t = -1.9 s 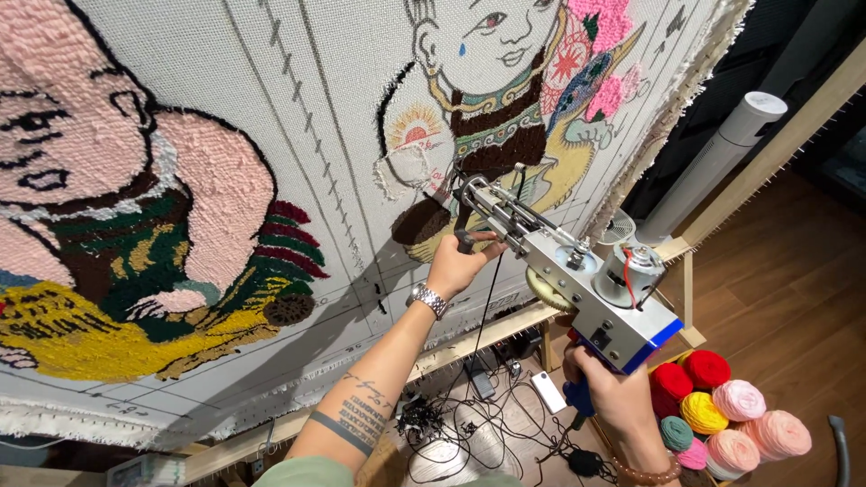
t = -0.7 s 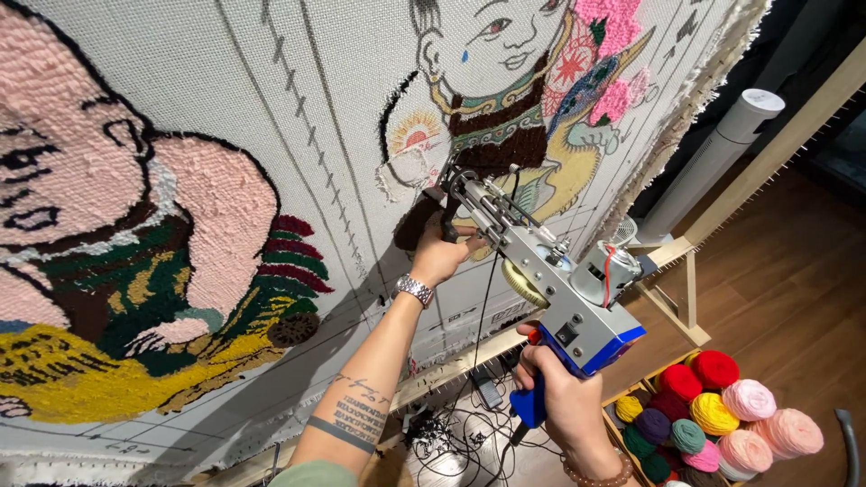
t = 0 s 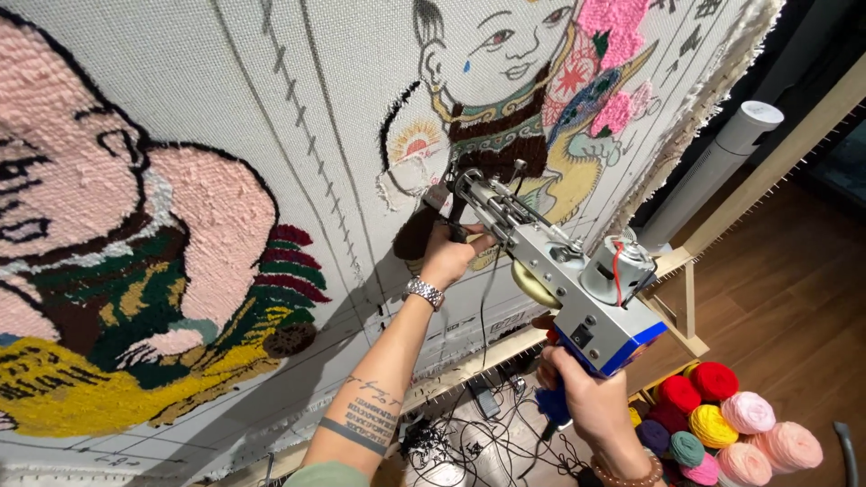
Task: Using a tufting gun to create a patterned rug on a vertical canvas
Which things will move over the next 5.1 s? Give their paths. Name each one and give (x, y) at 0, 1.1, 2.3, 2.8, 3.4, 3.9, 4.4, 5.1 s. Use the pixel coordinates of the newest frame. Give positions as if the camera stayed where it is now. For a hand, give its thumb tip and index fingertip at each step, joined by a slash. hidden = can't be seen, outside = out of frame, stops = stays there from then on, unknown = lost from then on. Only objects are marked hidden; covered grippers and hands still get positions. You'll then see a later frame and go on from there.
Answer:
silver and blue tufting gun: (566, 279) (572, 261) (733, 298) (738, 298) (711, 303) (699, 290) (682, 298) (685, 300)
left hand: (493, 236)/(486, 235) (503, 226)/(493, 218) (502, 219)/(505, 223) (536, 263)/(528, 263) (482, 200)/(475, 183) (557, 303)/(554, 277) (580, 308)/(567, 308) (570, 305)/(565, 304)
right hand: (548, 348)/(556, 365) (587, 336)/(586, 315) (761, 385)/(761, 369) (764, 381)/(772, 375) (741, 384)/(744, 374) (731, 382)/(746, 382) (721, 387)/(740, 383) (723, 391)/(726, 377)

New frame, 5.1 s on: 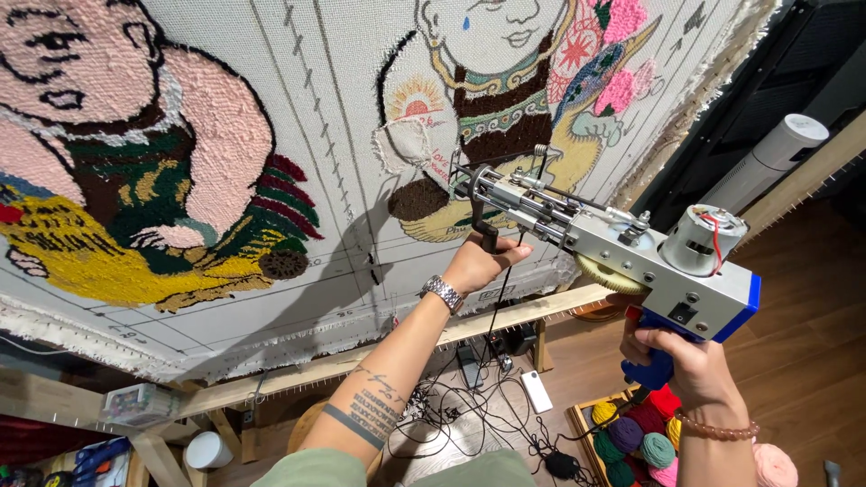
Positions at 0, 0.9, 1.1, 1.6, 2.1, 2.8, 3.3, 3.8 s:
silver and blue tufting gun: (628, 254) (599, 247) (594, 243) (567, 224) (530, 225) (534, 223) (538, 216) (544, 215)
left hand: (529, 251)/(527, 252) (518, 235)/(512, 231) (514, 233)/(508, 230) (497, 212)/(491, 213) (479, 194)/(475, 198) (481, 184)/(478, 184) (487, 179)/(483, 179) (489, 177)/(485, 178)
right hand: (639, 334)/(646, 324) (594, 322)/(612, 330) (590, 317)/(606, 316) (552, 299)/(560, 297) (499, 293)/(494, 308) (508, 287)/(508, 291) (514, 278)/(511, 281) (520, 276)/(522, 269)

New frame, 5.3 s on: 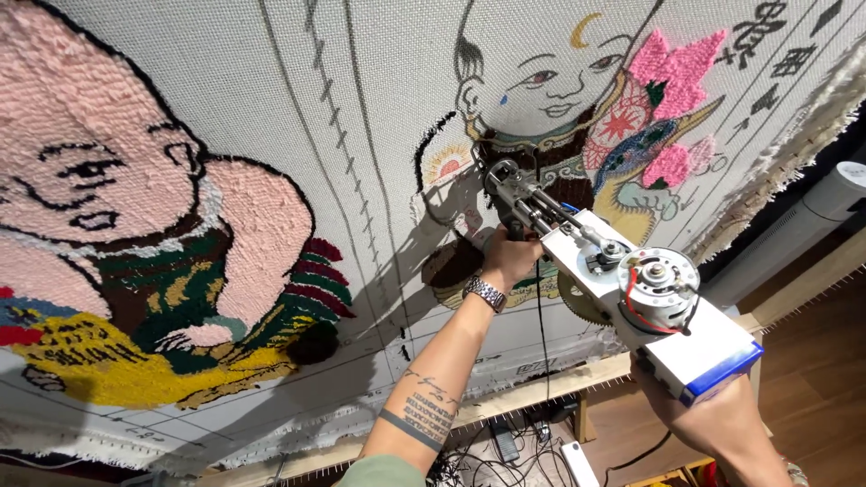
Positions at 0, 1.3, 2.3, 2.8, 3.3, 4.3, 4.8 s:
silver and blue tufting gun: (622, 284) (611, 275) (663, 288) (810, 342) (799, 369) (735, 372) (555, 394)
left hand: (517, 232)/(522, 234) (524, 235)/(520, 244) (565, 250)/(560, 247) (649, 317)/(636, 319) (657, 366)/(645, 353) (620, 365)/(618, 356) (476, 385)/(478, 394)
right hand: (639, 367)/(644, 340) (612, 365)/(625, 341) (667, 384)/(658, 365) (820, 449)/(832, 458) (848, 475)/(822, 430) (781, 467)/(781, 439) (783, 364)/(644, 344)

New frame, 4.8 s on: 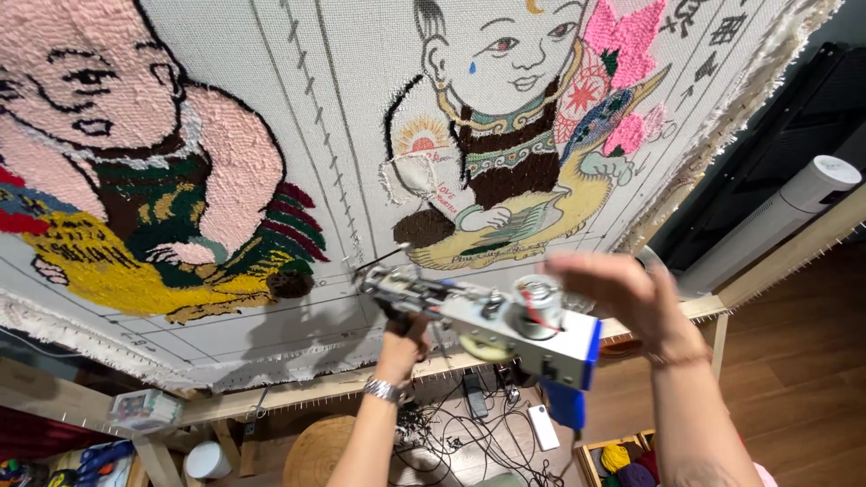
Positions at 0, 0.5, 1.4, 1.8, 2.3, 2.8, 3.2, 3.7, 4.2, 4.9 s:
silver and blue tufting gun: (498, 325) (416, 330) (414, 338) (410, 341) (413, 344) (414, 349) (410, 351) (430, 346) (549, 297) (684, 282)
left hand: (430, 313)/(431, 321) (358, 340)/(363, 348) (355, 339)/(357, 350) (356, 335)/(354, 351) (359, 342)/(356, 350) (360, 344)/(357, 355) (358, 342)/(357, 358) (372, 335)/(370, 345) (458, 303)/(471, 306) (556, 283)/(564, 282)
right hand: (648, 271)/(553, 262) (449, 199)/(460, 172) (464, 170)/(463, 172) (483, 194)/(484, 191) (462, 182)/(467, 179) (467, 208)/(460, 199) (460, 190)/(457, 172) (492, 214)/(481, 190) (619, 386)/(582, 342) (708, 338)/(707, 340)

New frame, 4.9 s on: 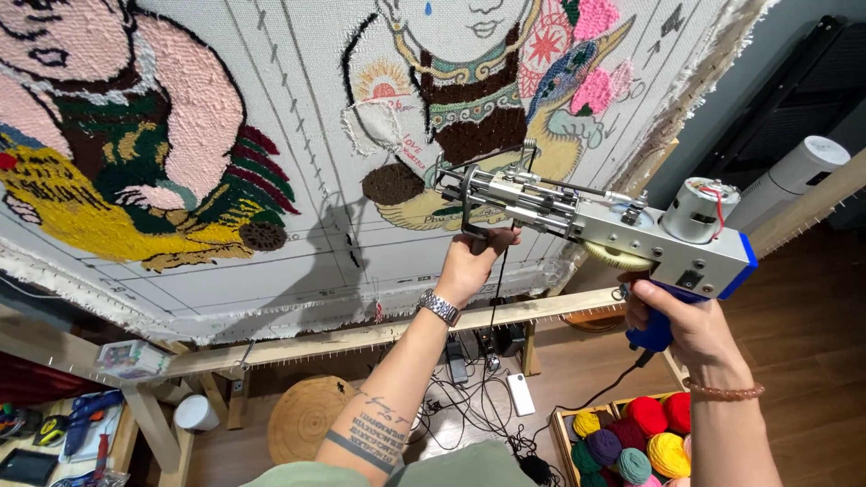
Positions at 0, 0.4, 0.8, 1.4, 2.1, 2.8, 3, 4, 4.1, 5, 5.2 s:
silver and blue tufting gun: (622, 235) (615, 231) (587, 209) (571, 202) (564, 197) (526, 193) (521, 196) (506, 192) (507, 187) (640, 227) (652, 237)
left hand: (508, 237)/(516, 237) (508, 236)/(514, 233) (505, 209)/(501, 209) (495, 204)/(492, 202) (496, 197)/(497, 199) (481, 187)/(482, 182) (479, 187)/(480, 183) (463, 166)/(471, 179) (459, 163)/(469, 174) (533, 221)/(536, 223) (489, 190)/(478, 176)
right hand: (637, 286)/(638, 290) (621, 290)/(633, 288) (592, 272)/(600, 259) (565, 258)/(575, 257) (559, 252)/(569, 262) (513, 244)/(526, 225) (503, 250)/(523, 230) (516, 245)/(540, 203) (516, 245)/(541, 199) (638, 299)/(653, 301) (648, 306)/(662, 308)

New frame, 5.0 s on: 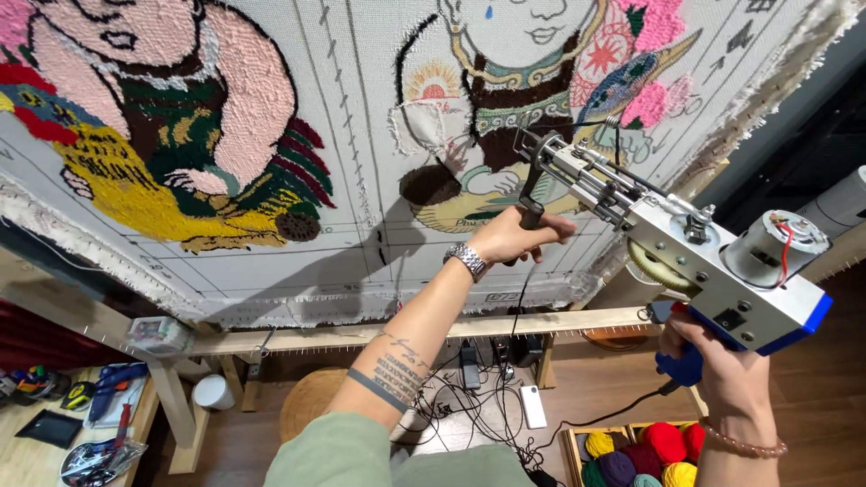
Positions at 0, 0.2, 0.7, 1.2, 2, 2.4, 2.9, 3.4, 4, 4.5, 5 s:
silver and blue tufting gun: (682, 246) (694, 257) (697, 262) (681, 261) (666, 268) (662, 271) (663, 270) (657, 269) (663, 270) (663, 273) (666, 276)
left hand: (569, 231)/(570, 233) (527, 196)/(514, 182) (470, 130)/(469, 128) (488, 146)/(470, 143) (484, 156)/(470, 158) (474, 154)/(480, 155) (481, 161)/(475, 167) (470, 138)/(469, 127) (466, 134)/(462, 130) (469, 124)/(459, 128) (427, 141)/(423, 155)
right hand: (674, 320)/(690, 323) (684, 328)/(699, 332) (689, 337)/(704, 335) (675, 339)/(683, 335) (665, 345)/(675, 335) (661, 347)/(670, 336) (662, 346)/(674, 335) (658, 345)/(668, 332) (662, 348)/(674, 336) (663, 349)/(670, 337) (666, 351)/(685, 344)

